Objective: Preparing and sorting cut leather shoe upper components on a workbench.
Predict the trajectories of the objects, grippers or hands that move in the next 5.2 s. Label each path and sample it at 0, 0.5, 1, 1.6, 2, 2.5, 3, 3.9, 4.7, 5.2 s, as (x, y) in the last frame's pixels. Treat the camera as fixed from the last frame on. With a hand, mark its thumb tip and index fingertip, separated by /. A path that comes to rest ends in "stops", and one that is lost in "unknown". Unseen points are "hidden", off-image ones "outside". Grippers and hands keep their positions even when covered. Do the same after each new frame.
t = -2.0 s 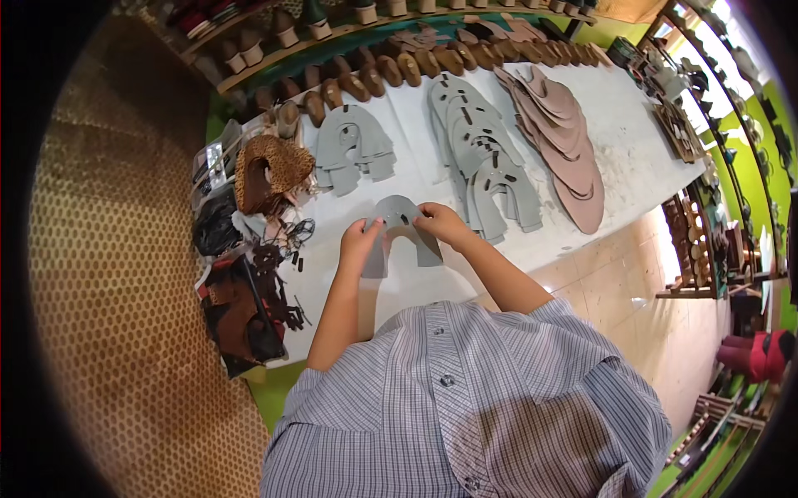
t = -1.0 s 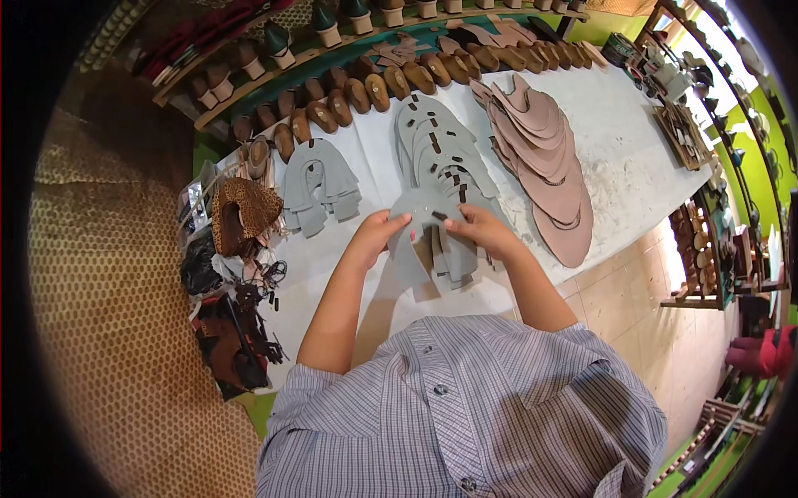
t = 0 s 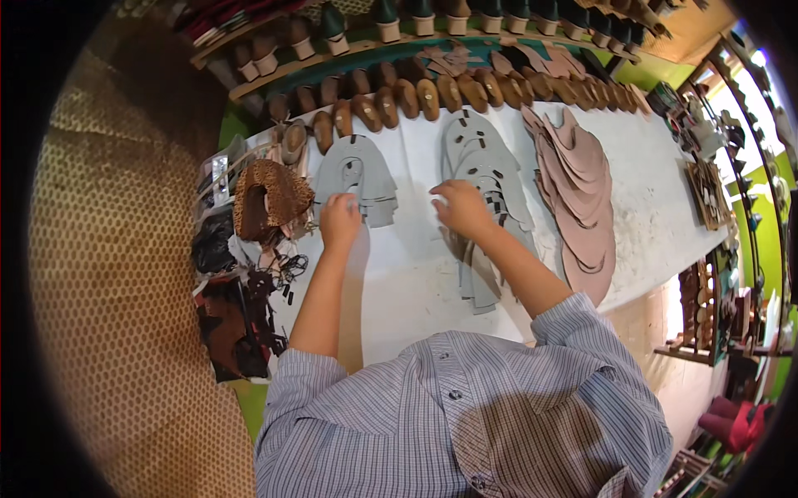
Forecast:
grey U-shaped leather upper: (353, 148) (353, 148) (352, 155) (351, 152) (349, 152) (352, 274) (356, 271) (358, 272) (358, 272) (367, 267)
small dark brown strip: hidden hidden hidden hidden hidden hidden hidden (291, 322) (379, 285) (377, 271)
left hand: (357, 203)/(355, 196) (326, 203)/(326, 204) (321, 201)/(323, 198) (324, 192)/(323, 189) (326, 195)/(324, 192) (340, 332)/(335, 328) (372, 306)/(356, 282) (343, 355)/(343, 341) (338, 299)/(343, 293) (366, 268)/(361, 249)
right hand: (438, 201)/(436, 191) (387, 194)/(385, 193) (385, 198)/(385, 193) (374, 189)/(390, 171) (379, 179)/(390, 171) (401, 296)/(415, 296) (378, 301)/(376, 274) (295, 327)/(294, 321) (375, 284)/(374, 276) (379, 275)/(379, 269)

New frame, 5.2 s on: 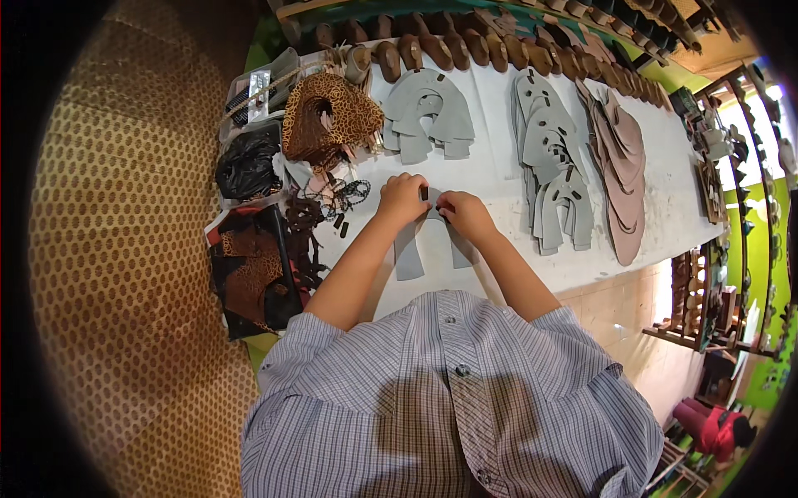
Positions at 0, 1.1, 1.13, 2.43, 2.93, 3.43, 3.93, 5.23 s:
small dark brown strip: hidden hidden hidden hidden hidden hidden (326, 258) (413, 209)
left hand: (427, 203)/(421, 184) (433, 204)/(430, 211) (433, 206)/(429, 212) (437, 210)/(430, 209) (430, 218)/(431, 200) (419, 261)/(416, 232) (397, 300)/(392, 284) (410, 216)/(405, 212)
right hand: (443, 212)/(442, 205) (447, 233)/(446, 215) (447, 233)/(447, 215) (447, 232)/(444, 215) (448, 231)/(445, 214) (448, 223)/(448, 213) (331, 266)/(331, 260) (426, 204)/(422, 183)

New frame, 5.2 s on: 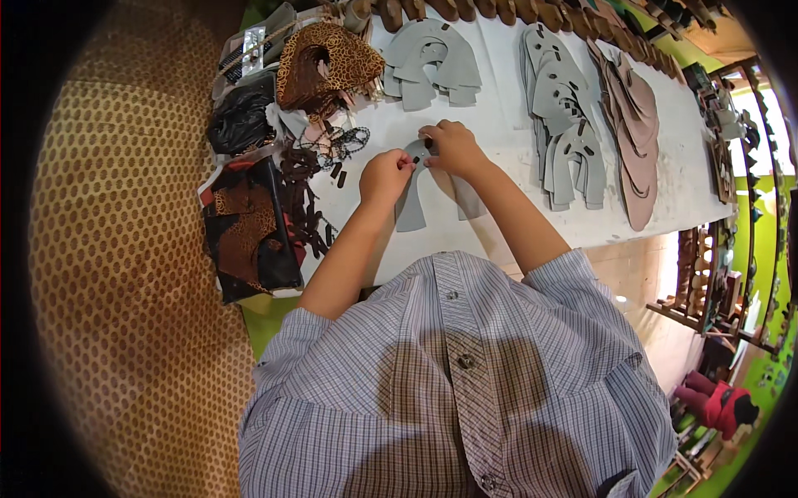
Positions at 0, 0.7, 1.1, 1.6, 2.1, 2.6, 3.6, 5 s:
grey U-shaped leather upper: (424, 152) (420, 155) (424, 160) (417, 161) (419, 161) (427, 157) (428, 152) (564, 62)
small dark brown strip: hidden hidden (447, 167) (443, 172) (437, 176) (447, 165) (443, 162) (575, 79)
small dark brown strip: (415, 159) (416, 167) (416, 169) (410, 169) (411, 173) (413, 165) (416, 166) (553, 70)
left hand: (412, 166)/(407, 163) (414, 173)/(412, 166) (412, 180)/(413, 172) (410, 178)/(410, 173) (410, 177)/(404, 167) (413, 174)/(411, 163) (413, 169)/(407, 155) (550, 67)/(537, 63)
right hand: (429, 155)/(425, 133) (425, 165)/(430, 159) (412, 151)/(429, 161) (423, 161)/(427, 161) (423, 161)/(422, 158) (415, 141)/(429, 142) (440, 149)/(443, 134) (581, 82)/(584, 84)

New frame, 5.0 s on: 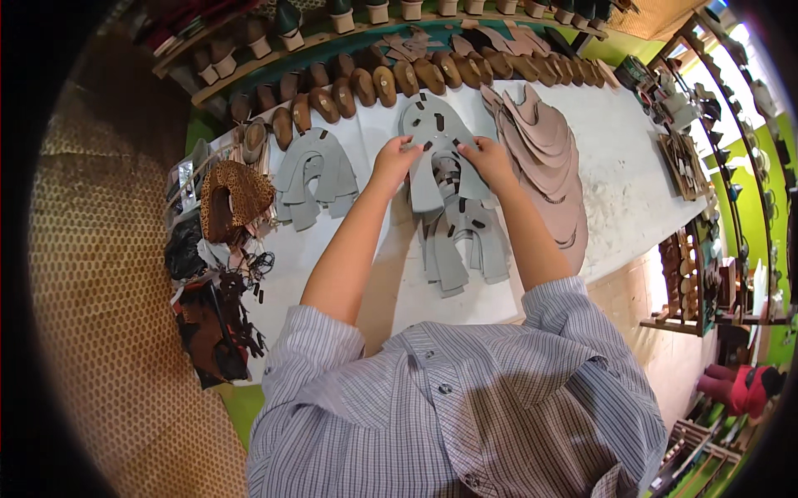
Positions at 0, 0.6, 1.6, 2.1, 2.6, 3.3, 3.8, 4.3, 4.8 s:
grey U-shaped leather upper: (315, 141) (315, 141) (309, 196) (322, 265) (322, 267) (322, 267) (329, 262) stops
small dark brown strip: hidden hidden hidden hidden hidden (269, 311) (351, 260) (343, 264) (341, 265)
left hand: (420, 146)/(413, 143) (294, 207)/(284, 199) (297, 233)/(293, 227) (340, 308)/(325, 280) (312, 336)/(307, 323) (301, 343)/(302, 336) (329, 263)/(322, 245) (342, 261)/(336, 257) (340, 262)/(336, 257)
right hand: (459, 147)/(470, 145) (358, 182)/(360, 173) (347, 223)/(335, 218) (345, 305)/(339, 276) (292, 303)/(287, 296) (278, 313)/(276, 308) (354, 262)/(359, 259) (349, 268)/(349, 264) (349, 272)/(345, 267)

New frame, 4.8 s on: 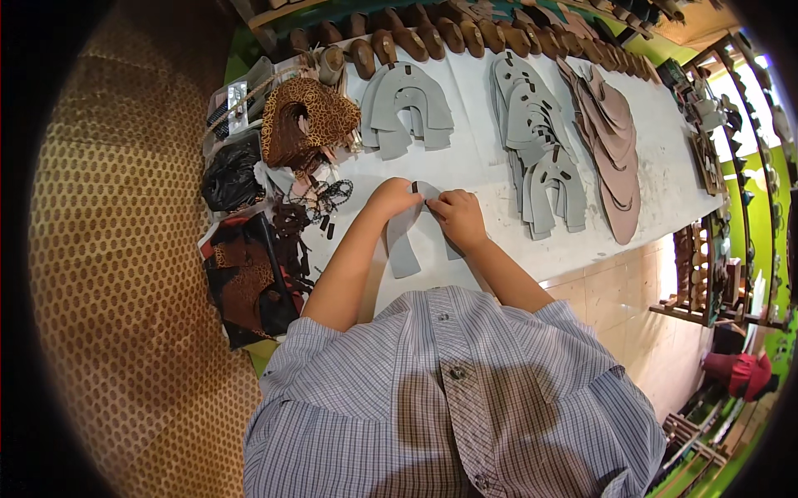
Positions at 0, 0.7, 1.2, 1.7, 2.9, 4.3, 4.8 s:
left hand: (422, 199)/(413, 195) (419, 194)/(417, 204) (413, 201)/(412, 201) (413, 199)/(408, 199) (413, 198)/(400, 195) (308, 255)/(305, 257) (316, 237)/(314, 230)
right hand: (435, 210)/(431, 204) (438, 210)/(429, 201) (437, 207)/(437, 201) (432, 214)/(430, 206) (430, 214)/(428, 208) (414, 228)/(410, 219) (433, 216)/(431, 208)

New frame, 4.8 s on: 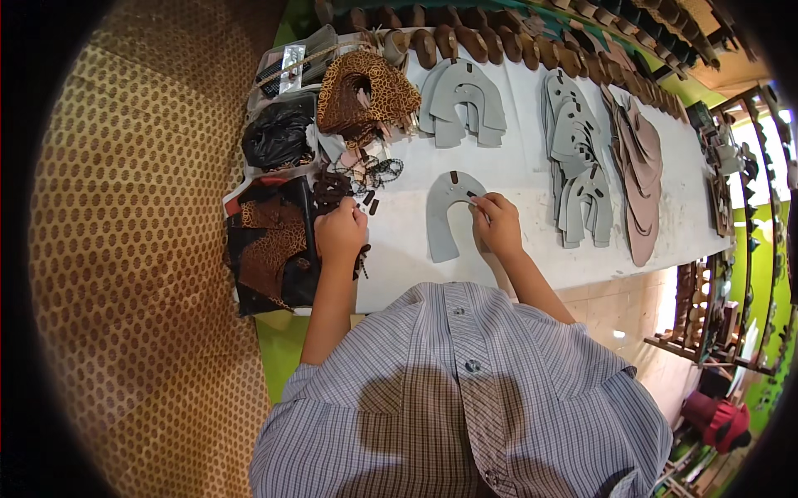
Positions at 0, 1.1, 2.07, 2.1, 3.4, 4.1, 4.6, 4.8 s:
grey U-shaped leather upper: (455, 188) (455, 188) (454, 185) (454, 184) (449, 191) (446, 192) (443, 197) (443, 201)
small dark brown strip: (471, 194) (471, 194) hidden hidden hidden hidden (463, 210) hidden
small dark brown strip: hidden (360, 196) (439, 198) (439, 198) (440, 200) (439, 202) (436, 206) (434, 208)
left hand: (356, 211)/(354, 204) (358, 205)/(351, 202) (438, 208)/(436, 196) (439, 209)/(438, 197) (439, 205)/(438, 202) (443, 219)/(441, 205) (446, 223)/(440, 210) (444, 227)/(439, 215)
right hand: (476, 210)/(475, 202) (488, 201)/(484, 193) (461, 192)/(463, 172) (458, 192)/(460, 171) (452, 198)/(449, 190) stops

